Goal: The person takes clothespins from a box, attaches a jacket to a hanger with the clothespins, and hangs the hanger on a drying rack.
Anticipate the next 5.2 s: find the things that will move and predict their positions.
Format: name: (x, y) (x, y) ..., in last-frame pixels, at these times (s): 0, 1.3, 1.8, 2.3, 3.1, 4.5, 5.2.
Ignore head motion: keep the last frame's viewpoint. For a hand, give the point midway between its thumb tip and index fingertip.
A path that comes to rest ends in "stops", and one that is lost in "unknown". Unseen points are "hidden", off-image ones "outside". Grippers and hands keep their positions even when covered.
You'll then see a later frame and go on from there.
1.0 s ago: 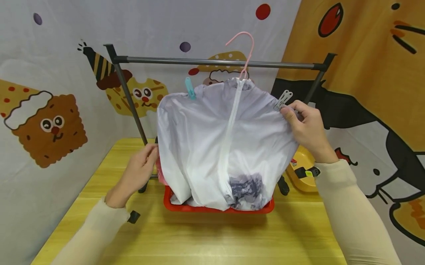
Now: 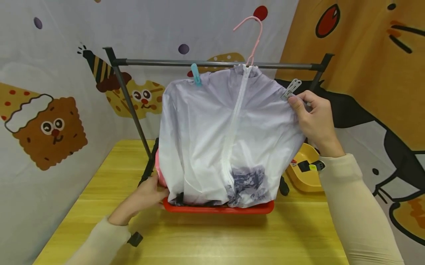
lavender and white jacket on pink hanger: (229, 135) (221, 128) (219, 126) (220, 126) (226, 126) (229, 123) (229, 119)
grey clothespin: (292, 89) (295, 80) (295, 77) (294, 77) (284, 82) (280, 81) (283, 78)
red plastic basket: (218, 210) (188, 209) (182, 211) (213, 214) stops
pink patterned jacket on blue hanger: (159, 169) (136, 167) (131, 167) (165, 166) stops
left hand: (171, 187) (142, 186) (136, 185) (130, 160) (208, 163) (221, 144) (228, 166)
right hand: (292, 102) (294, 92) (295, 89) (294, 89) (285, 93) (280, 93) (282, 89)

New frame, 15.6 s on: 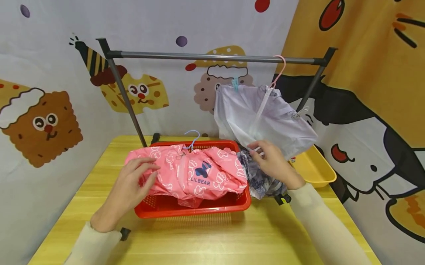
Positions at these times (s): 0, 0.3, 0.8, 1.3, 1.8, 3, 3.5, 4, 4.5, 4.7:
left hand: (157, 173) (162, 172) (161, 167) (163, 165) (161, 165) (160, 151) stops
right hand: (250, 151) (246, 161) (239, 160) (245, 168) (257, 158) (235, 146) (216, 160) (217, 167) (218, 171) (218, 171)

